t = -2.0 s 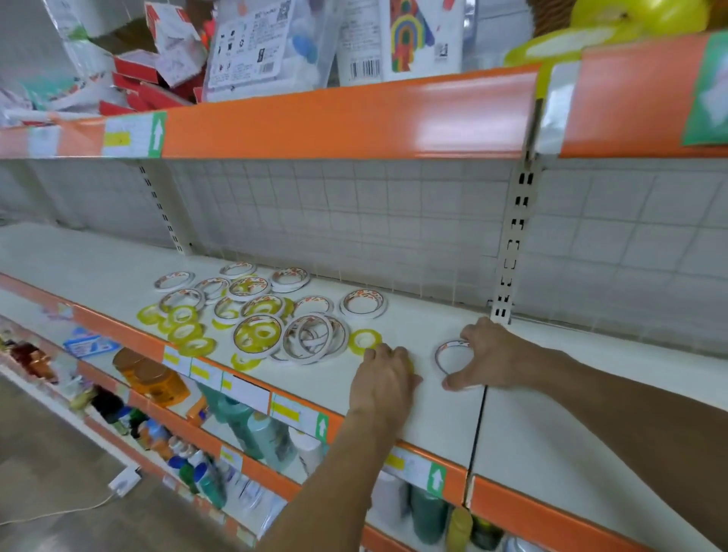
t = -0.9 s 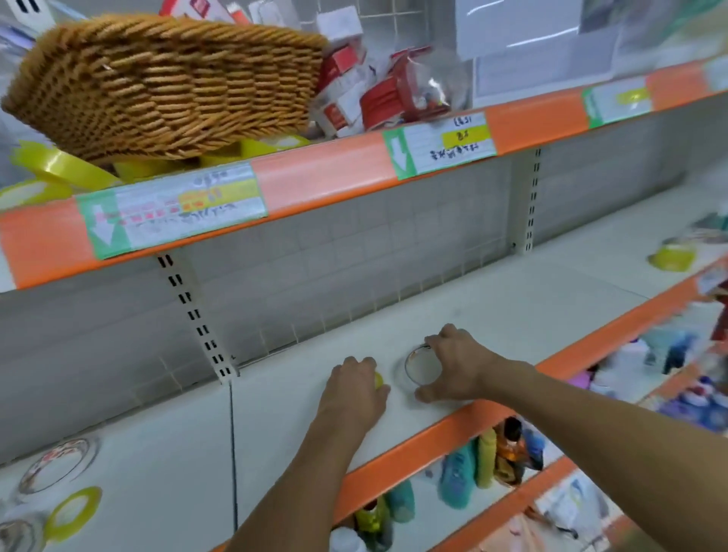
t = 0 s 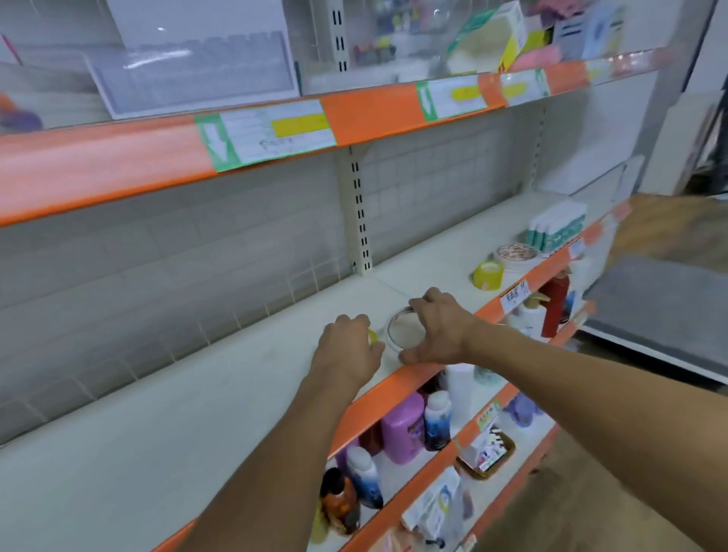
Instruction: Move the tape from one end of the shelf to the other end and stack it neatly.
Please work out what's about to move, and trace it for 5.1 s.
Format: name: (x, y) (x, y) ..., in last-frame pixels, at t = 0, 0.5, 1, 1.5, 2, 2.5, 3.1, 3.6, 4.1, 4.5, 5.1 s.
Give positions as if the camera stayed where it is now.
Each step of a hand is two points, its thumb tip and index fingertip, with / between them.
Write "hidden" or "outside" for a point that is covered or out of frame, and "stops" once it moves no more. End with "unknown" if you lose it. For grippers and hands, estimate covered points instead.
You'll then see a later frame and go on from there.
white tape roll: (407, 330) (466, 274) (514, 238) (518, 242) stops
small yellow tape roll: (371, 337) (439, 281) (487, 246) (498, 251) (500, 255) (499, 257) stops
left hand: (382, 338)/(365, 321) (448, 284)/(432, 273) (497, 249)/(483, 241) (509, 251)/(488, 244) (510, 256)/(485, 249) (511, 264)/(488, 252) (514, 274)/(489, 253) (517, 272)/(487, 251) (518, 260)/(480, 253) (511, 268)/(481, 261) (506, 275)/(482, 261)
right hand: (394, 356)/(410, 312) (455, 294)/(469, 261) (503, 255)/(515, 233) (518, 258)/(508, 230) (520, 260)/(507, 236) (518, 263)/(508, 240) stops

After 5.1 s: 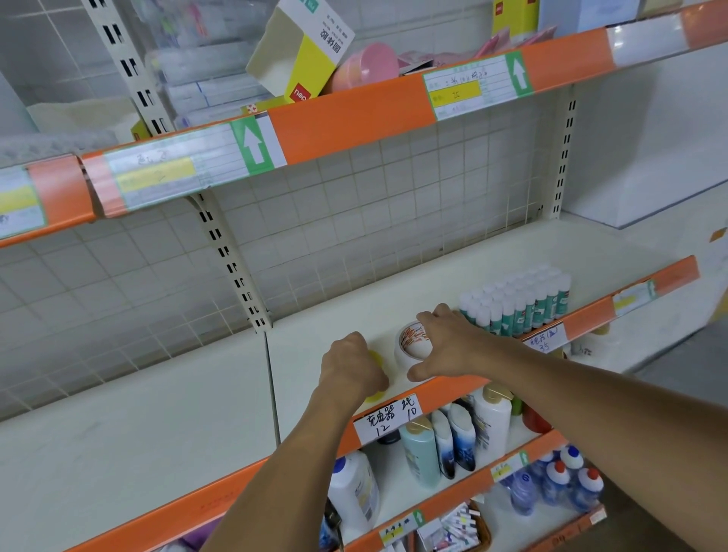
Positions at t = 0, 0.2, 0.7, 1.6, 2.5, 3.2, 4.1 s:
left hand: (383, 382)/(362, 352) (386, 382)/(364, 351) (381, 385)/(365, 353) (358, 332)/(333, 337) (102, 460)/(80, 473) outside outside
right hand: (405, 374)/(417, 316) (405, 375)/(417, 319) (404, 376)/(417, 318) (377, 355)/(387, 308) (130, 476)/(155, 429) outside outside

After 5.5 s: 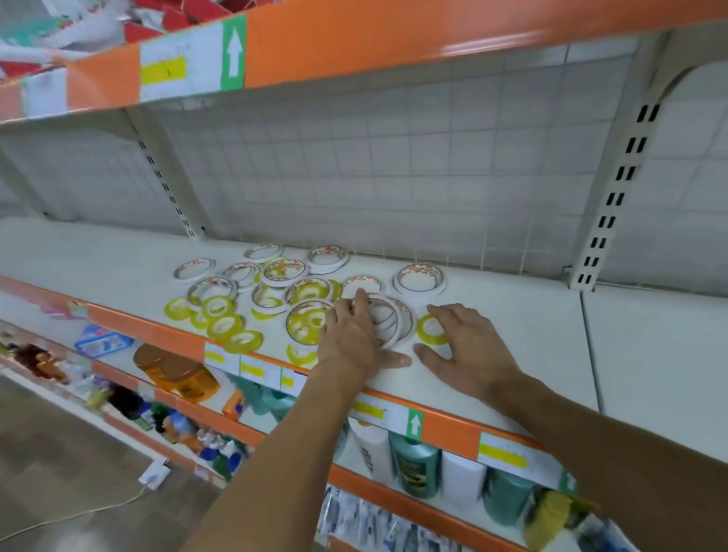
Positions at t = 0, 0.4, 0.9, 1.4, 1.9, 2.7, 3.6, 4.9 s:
white tape roll: (377, 321) (386, 323) (468, 332) (480, 339) (498, 346) (704, 394) outside hidden
small yellow tape roll: (433, 329) (433, 329) (433, 329) (438, 336) (442, 342) (593, 373) outside hidden
left hand: (411, 356)/(359, 286) (413, 353)/(366, 295) (490, 358)/(440, 293) (495, 391)/(452, 303) (455, 356)/(449, 312) (618, 399)/(607, 354) outside unknown
right hand: (417, 346)/(431, 307) (424, 353)/(433, 319) (470, 336)/(484, 304) (453, 362)/(478, 321) (475, 377)/(499, 322) (660, 423)/(699, 367) outside unknown

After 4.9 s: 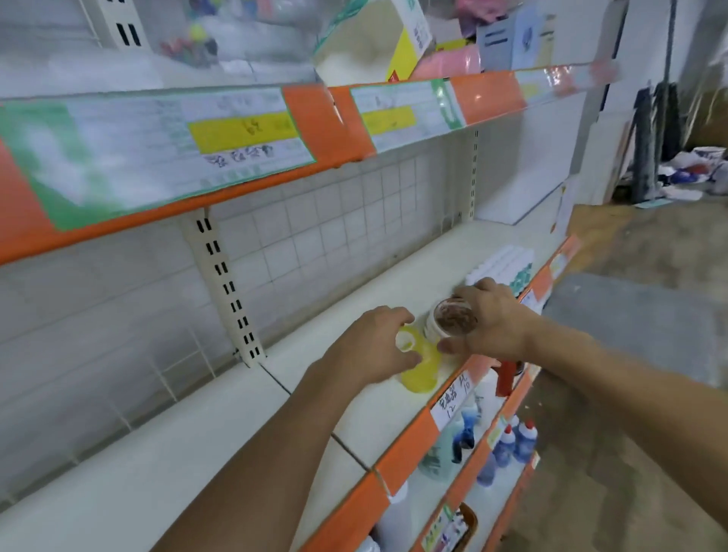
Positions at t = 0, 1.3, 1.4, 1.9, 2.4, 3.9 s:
small yellow tape roll: (407, 339) (428, 342) stops
left hand: (421, 356)/(411, 317) (452, 367)/(423, 326) (451, 371)/(421, 323) (448, 370)/(421, 321) (450, 370)/(420, 322) (450, 367)/(406, 343)
right hand: (435, 345)/(453, 292) (455, 350)/(432, 294) (459, 354)/(429, 295) (467, 358)/(418, 297) (457, 353)/(414, 301) (467, 354)/(427, 294)

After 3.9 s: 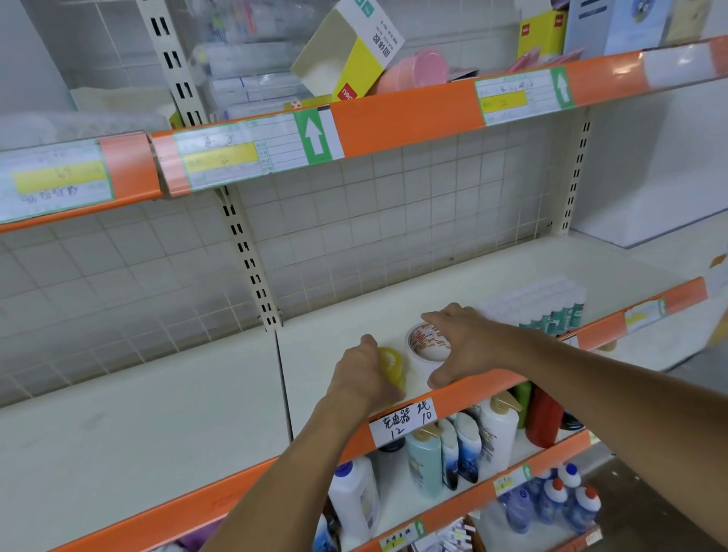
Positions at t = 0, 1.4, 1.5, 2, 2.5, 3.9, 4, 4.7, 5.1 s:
left hand: (406, 392)/(375, 353) (411, 368)/(389, 343) (412, 367)/(390, 341) (358, 311)/(337, 329) (222, 391)/(191, 394) outside outside outside outside
right hand: (430, 385)/(422, 310) (431, 382)/(425, 310) (432, 382)/(426, 310) (395, 343)/(400, 291) (247, 391)/(262, 351) outside outside outside outside

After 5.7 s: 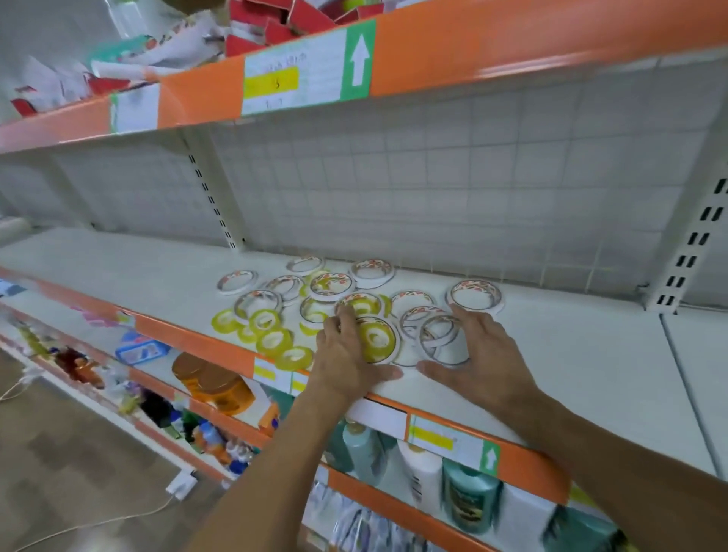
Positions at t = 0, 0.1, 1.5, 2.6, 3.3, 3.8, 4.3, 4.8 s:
white tape roll: (446, 339) (449, 337) (470, 332) (467, 333) (564, 361) outside outside hidden
small yellow tape roll: (361, 305) (361, 305) (370, 306) (373, 303) (483, 340) (683, 391) outside outside
thin white tape roll: (373, 339) (374, 339) (408, 358) (408, 358) (408, 358) (408, 358) hidden hidden
left hand: (404, 369)/(346, 300) (403, 369)/(355, 303) (375, 307)/(363, 299) (388, 310)/(370, 285) (497, 358)/(487, 318) (705, 421)/(691, 366) outside outside
right hand: (419, 362)/(455, 301) (423, 359)/(460, 303) (444, 345)/(484, 307) (441, 344)/(483, 305) (546, 392)/(572, 323) outside outside unknown

